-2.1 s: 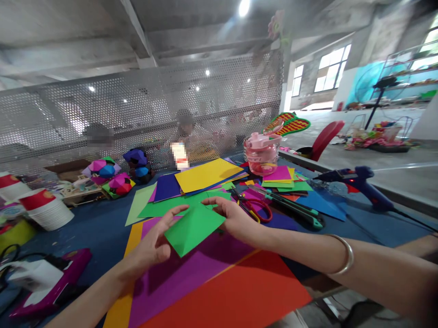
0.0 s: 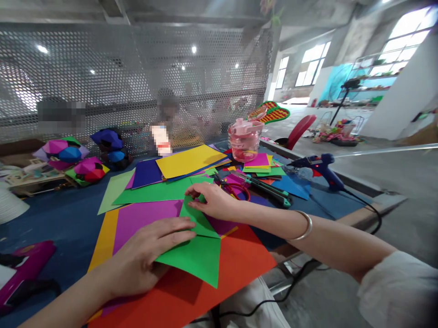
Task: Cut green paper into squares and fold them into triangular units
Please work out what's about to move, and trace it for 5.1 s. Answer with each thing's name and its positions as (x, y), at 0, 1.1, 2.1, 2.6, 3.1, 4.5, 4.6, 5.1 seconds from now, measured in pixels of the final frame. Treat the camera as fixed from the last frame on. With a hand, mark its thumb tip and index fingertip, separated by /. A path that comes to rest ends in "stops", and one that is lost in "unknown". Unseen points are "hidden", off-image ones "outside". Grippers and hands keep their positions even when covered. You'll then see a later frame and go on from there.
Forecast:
creased green paper square: (197, 246) (185, 229) (195, 240) (196, 240) (196, 241) (188, 236) (182, 237) (178, 237)
black and teal utility knife: (266, 190) (261, 209) (248, 264) (244, 267) (242, 273) (232, 253) (231, 251) (226, 251)
left hand: (165, 255)/(196, 240) (178, 236)/(176, 244) (186, 238)/(211, 230) unknown
right hand: (190, 204)/(186, 197) (261, 219)/(254, 203) (255, 270)/(232, 249) (250, 276)/(221, 257) (251, 281)/(220, 259) unknown

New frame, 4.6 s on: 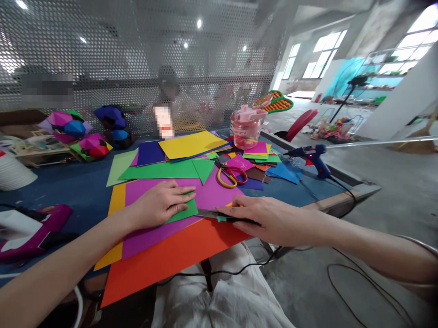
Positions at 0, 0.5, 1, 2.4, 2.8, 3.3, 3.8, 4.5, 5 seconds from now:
creased green paper square: (186, 208) (183, 207) (186, 209) (192, 212) (192, 214) stops
black and teal utility knife: (231, 217) (226, 216) (229, 216) (245, 207) (242, 210) (241, 212) (238, 215) (235, 218) (231, 219)
left hand: (188, 207)/(199, 198) (188, 204)/(202, 192) (191, 202)/(201, 189) (200, 204)/(214, 195) stops
right hand: (237, 223)/(216, 214) (232, 222)/(211, 213) (234, 222)/(215, 211) (250, 212)/(228, 202) (247, 215)/(225, 205) (248, 217)/(224, 207) (244, 219)/(220, 210) (241, 222)/(216, 212) (238, 224)/(213, 213)

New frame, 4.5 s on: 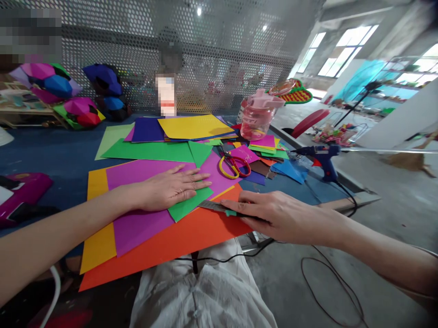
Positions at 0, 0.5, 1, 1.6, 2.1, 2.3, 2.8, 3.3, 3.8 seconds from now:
creased green paper square: (189, 204) (189, 203) (189, 202) (188, 203) (188, 203) (188, 202) (189, 202) (188, 199) (183, 195)
black and teal utility knife: (238, 212) (232, 213) (224, 213) (215, 213) (210, 217) (209, 217) (214, 224) (266, 165) (281, 161)
left hand: (196, 193)/(214, 185) (196, 193)/(212, 185) (196, 194)/(212, 185) (197, 194)/(213, 184) (197, 194)/(213, 185) (197, 194)/(212, 185) (196, 194)/(213, 185) (195, 187)/(207, 173) (178, 158)/(182, 158)
right hand: (241, 216)/(216, 202) (238, 218)/(212, 203) (234, 218)/(207, 204) (228, 220)/(203, 207) (226, 223)/(199, 211) (226, 225)/(198, 212) (229, 232)/(201, 218) (262, 165)/(258, 150) (189, 198)/(206, 179)

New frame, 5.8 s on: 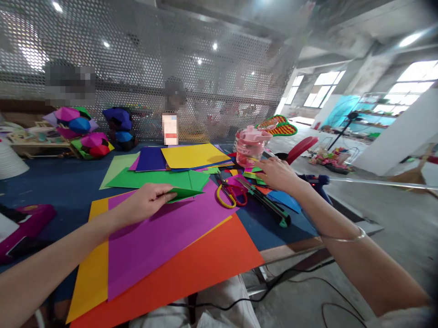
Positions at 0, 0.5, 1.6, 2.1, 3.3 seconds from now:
creased green paper square: (182, 192) (170, 183) (164, 174) (170, 171) (189, 174)
long green paper sheet: (145, 179) (145, 179) (157, 183) (152, 203) (150, 211)
folded green paper triangle: (199, 179) (196, 182) (185, 173) (185, 179) (196, 176)
left hand: (177, 195)/(175, 203) (165, 182)/(162, 190) (154, 172)/(164, 162) (167, 176)/(169, 162) (182, 173)/(188, 164)

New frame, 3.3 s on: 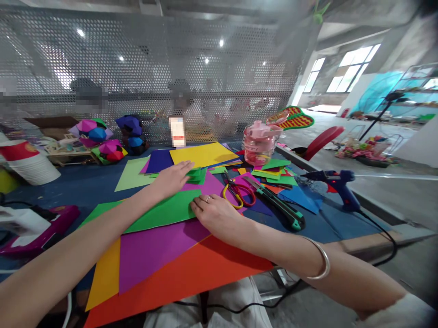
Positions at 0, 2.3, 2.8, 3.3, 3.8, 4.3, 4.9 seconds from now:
long green paper sheet: (156, 212) (166, 196) (167, 198) (159, 203) (156, 208) stops
left hand: (187, 174)/(194, 165) (167, 238)/(186, 228) (161, 232)/(183, 218) unknown
right hand: (199, 211)/(194, 207) (201, 222)/(203, 234) (196, 229)/(195, 230) (203, 228)/(204, 238) (205, 231)/(203, 235) (203, 234)/(204, 239) (210, 243)/(204, 243)

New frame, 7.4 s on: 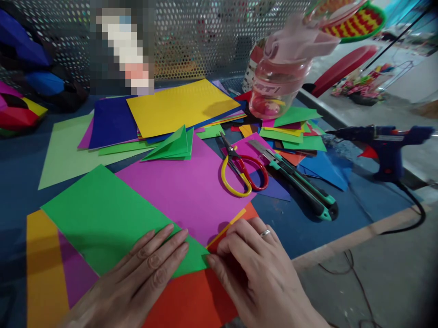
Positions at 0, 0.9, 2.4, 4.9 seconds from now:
long green paper sheet: (112, 220) (113, 220) (117, 223) (125, 220)
left hand: (144, 276)/(191, 252) (149, 271)/(190, 247) outside/(200, 262) (147, 268)/(148, 253)
right hand: (216, 253)/(221, 262) (216, 249)/(220, 257) (216, 281)/(198, 273) unknown

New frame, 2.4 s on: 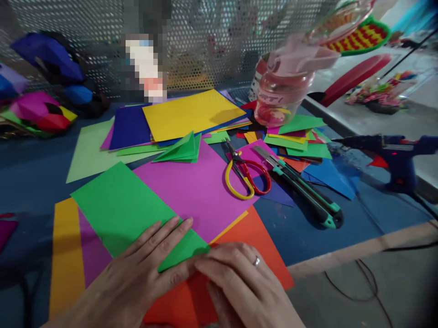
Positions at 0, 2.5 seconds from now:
left hand: (182, 327)/(201, 257) (152, 260)/(154, 247)

